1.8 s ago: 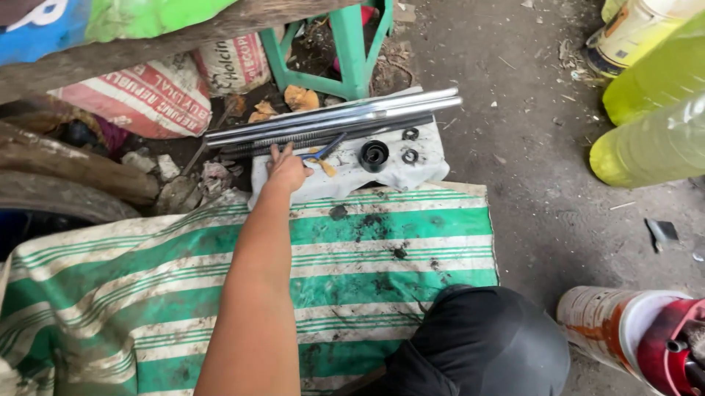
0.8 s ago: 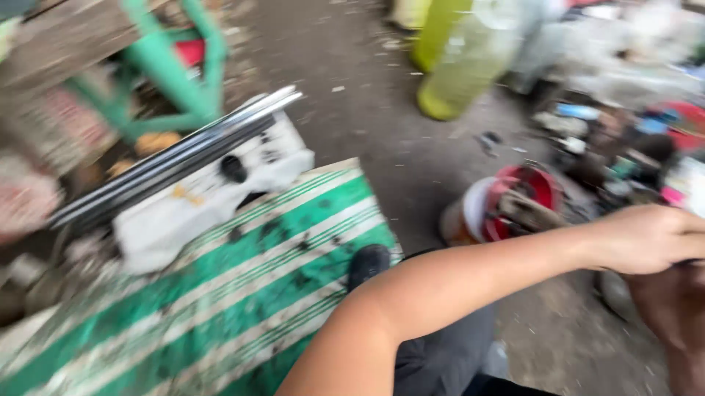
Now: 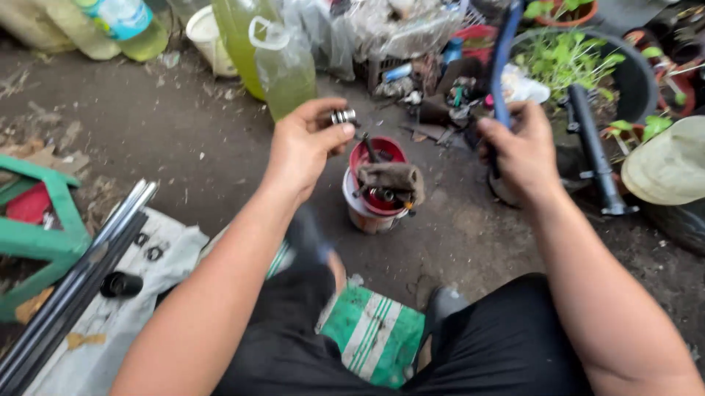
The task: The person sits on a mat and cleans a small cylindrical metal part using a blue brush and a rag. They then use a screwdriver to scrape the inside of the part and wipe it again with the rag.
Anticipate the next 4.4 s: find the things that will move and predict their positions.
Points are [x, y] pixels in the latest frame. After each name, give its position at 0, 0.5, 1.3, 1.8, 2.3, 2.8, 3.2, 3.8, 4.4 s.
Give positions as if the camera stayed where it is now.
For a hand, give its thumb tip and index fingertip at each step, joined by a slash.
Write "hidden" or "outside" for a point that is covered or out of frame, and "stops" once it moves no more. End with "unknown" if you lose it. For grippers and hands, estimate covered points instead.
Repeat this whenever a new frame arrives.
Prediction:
blue-handled wire brush: [501, 88] [513, 116] [467, 175] [473, 154] [484, 173] [472, 162] [477, 177] [444, 191] [450, 227]
small cylindrical metal part: [339, 118] [293, 146] [422, 142] [435, 148] [432, 156] [439, 163] [432, 175] [429, 173] [416, 177]
left hand: [352, 127]/[343, 99] [285, 140]/[286, 121] [423, 156]/[422, 132] [436, 156]/[437, 138] [429, 164]/[432, 143] [433, 166]/[436, 153] [428, 175]/[428, 166] [421, 169]/[427, 164] [407, 174]/[413, 167]
right hand: [481, 120]/[500, 108] [528, 145]/[523, 122] [469, 190]/[452, 200] [479, 171]/[460, 183] [482, 188]/[463, 198] [474, 185]/[457, 193] [476, 196]/[460, 209] [454, 213]/[446, 225] [455, 246]/[442, 254]

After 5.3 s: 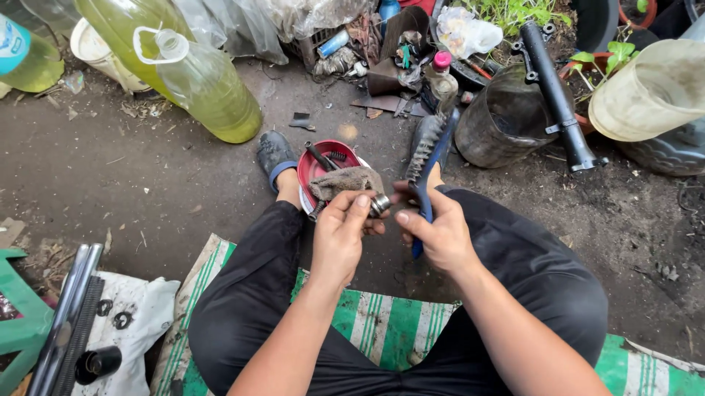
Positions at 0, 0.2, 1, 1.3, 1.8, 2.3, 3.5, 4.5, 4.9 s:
blue-handled wire brush: [425, 178] [424, 173] [387, 229] [399, 191] [395, 201] [402, 175] [401, 197] [414, 226] [399, 229]
small cylindrical metal part: [378, 205] [380, 210] [359, 188] [373, 195] [371, 190] [377, 190] [374, 197] [368, 194] [365, 190]
left hand: [363, 196]/[375, 193] [367, 203]/[377, 196] [358, 198]/[356, 180] [364, 197]/[367, 182] [362, 189]/[368, 180] [374, 200]/[375, 178] [373, 207]/[375, 186] [358, 195]/[366, 184] [357, 194]/[360, 188]
right hand: [397, 216]/[397, 197] [395, 208]/[393, 198] [406, 256]/[403, 249] [408, 218]/[398, 210] [409, 228]/[403, 224] [419, 209]/[406, 203] [414, 233]/[410, 206] [425, 261]/[425, 234] [417, 262]/[414, 235]

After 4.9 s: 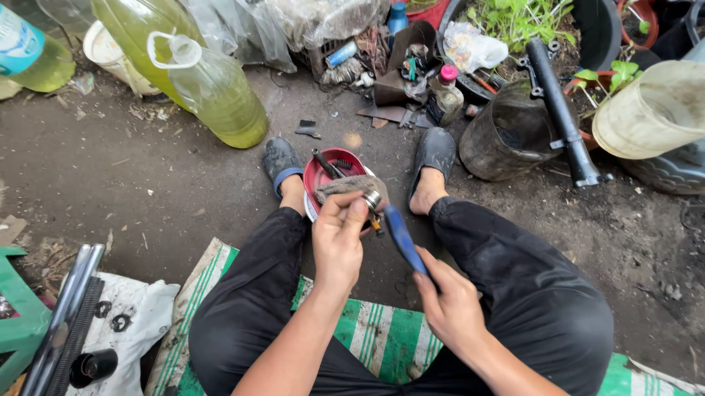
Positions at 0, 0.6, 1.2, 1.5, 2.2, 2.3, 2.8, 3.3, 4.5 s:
blue-handled wire brush: [403, 239] [422, 247] [409, 221] [393, 229] [397, 215] [395, 228] [424, 237] [395, 231] [390, 241]
left hand: [363, 202]/[366, 197] [355, 191]/[364, 195] [363, 211]/[372, 192] [364, 212]/[367, 195] [371, 215]/[370, 197] [369, 213]/[369, 195] [368, 211]/[371, 191] [372, 218]/[367, 196] [360, 209]/[358, 190]
right hand: [420, 272]/[418, 245] [433, 281]/[432, 256] [423, 255]/[421, 228] [410, 264]/[410, 234] [415, 250]/[415, 221] [414, 260]/[413, 231] [435, 268]/[434, 245] [416, 266]/[416, 238] [409, 271]/[408, 245]

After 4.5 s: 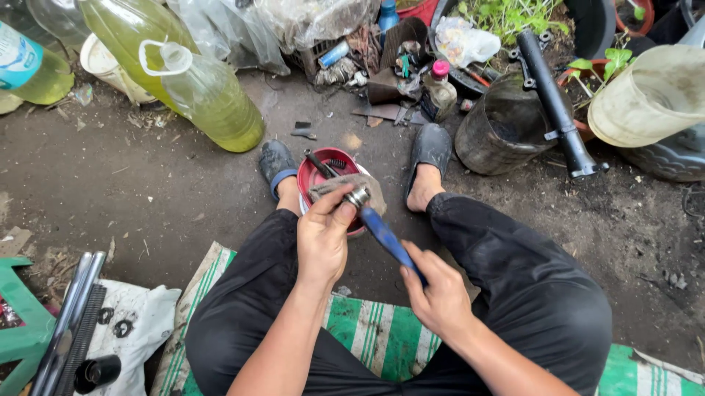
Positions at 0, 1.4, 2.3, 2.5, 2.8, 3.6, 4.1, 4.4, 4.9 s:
blue-handled wire brush: [386, 236] [446, 247] [438, 247] [435, 250] [432, 253] [430, 256] [414, 248] [415, 243] [408, 245]
small cylindrical metal part: [358, 195] [382, 235] [375, 232] [374, 232] [368, 231] [365, 229] [357, 218] [367, 225] [366, 222]
left hand: [354, 205]/[352, 187] [398, 242]/[382, 224] [370, 236]/[376, 214] [361, 231]/[374, 215] [362, 228]/[369, 217] [363, 228]/[364, 213] [369, 231]/[367, 199] [375, 244]/[369, 209] [375, 238]/[370, 207]
right hand: [405, 266]/[404, 240] [444, 275]/[442, 266] [439, 278]/[435, 269] [437, 278]/[433, 271] [434, 281]/[430, 273] [434, 281]/[428, 273] [424, 268]/[414, 258] [430, 265]/[418, 256] [425, 268]/[419, 252]

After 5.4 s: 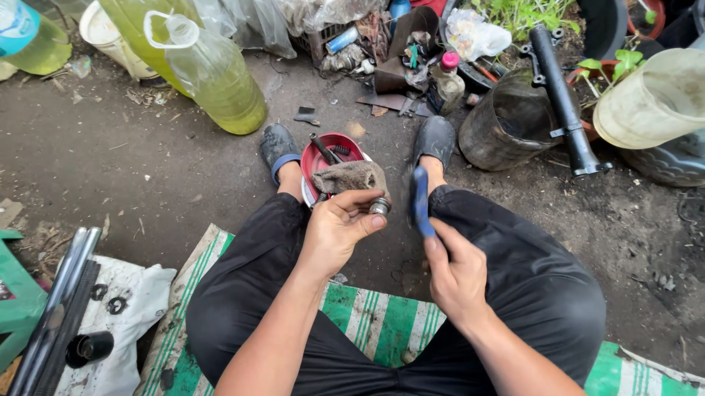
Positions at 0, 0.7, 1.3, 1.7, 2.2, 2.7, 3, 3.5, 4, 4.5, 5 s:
blue-handled wire brush: [422, 209] [414, 239] [436, 212] [408, 231] [412, 249] [411, 231] [397, 238] [427, 251] [400, 268] [417, 261] [457, 263]
small cylindrical metal part: [378, 207] [380, 212] [379, 212] [376, 210] [379, 217] [369, 212] [364, 212] [373, 241] [331, 224] [345, 266] [330, 378]
left hand: [387, 223]/[382, 195] [386, 224]/[386, 199] [389, 228]/[386, 197] [388, 232]/[381, 192] [390, 233]/[380, 197] [376, 227]/[375, 198] [376, 229]/[373, 198] [383, 253]/[382, 231] [338, 239]/[334, 209] [359, 276]/[347, 252] [343, 382]/[344, 356]
right hand: [428, 241]/[422, 224] [429, 262]/[423, 248] [443, 245]/[438, 227] [422, 259]/[418, 241] [425, 269]/[420, 253] [424, 258]/[419, 242] [416, 265]/[412, 250] [439, 279]/[434, 264] [414, 286]/[411, 275] [403, 270]/[399, 267] [426, 301]/[437, 291]

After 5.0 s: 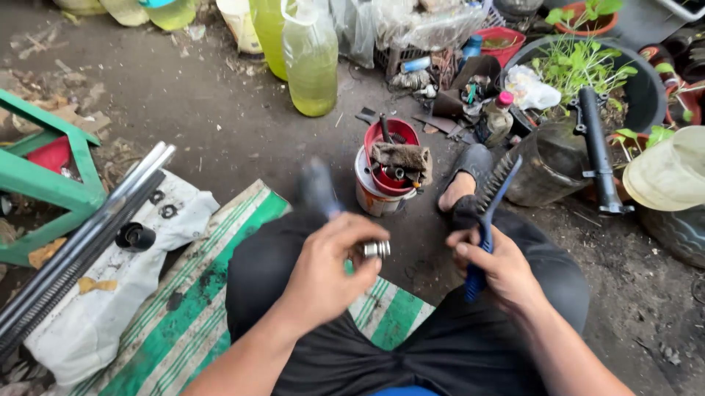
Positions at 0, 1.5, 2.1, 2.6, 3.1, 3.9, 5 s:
blue-handled wire brush: [487, 220] hidden hidden [550, 104] [443, 117] [536, 129] [491, 136]
small cylindrical metal part: [373, 250] [374, 148] [389, 142] [390, 165] hidden hidden hidden
dark cylindrical metal part with silver end: [395, 174] [395, 174] [395, 174] [389, 147] [374, 87] [476, 145] [450, 149]
brown rag: [401, 157] hidden hidden [522, 69] [401, 140] [415, 122] [405, 140]
left hand: [379, 264]/[389, 237] [371, 155]/[375, 139] [387, 152]/[393, 141] [393, 155]/[396, 152] [366, 90]/[369, 83] [465, 131]/[472, 143] [388, 141]/[389, 142]

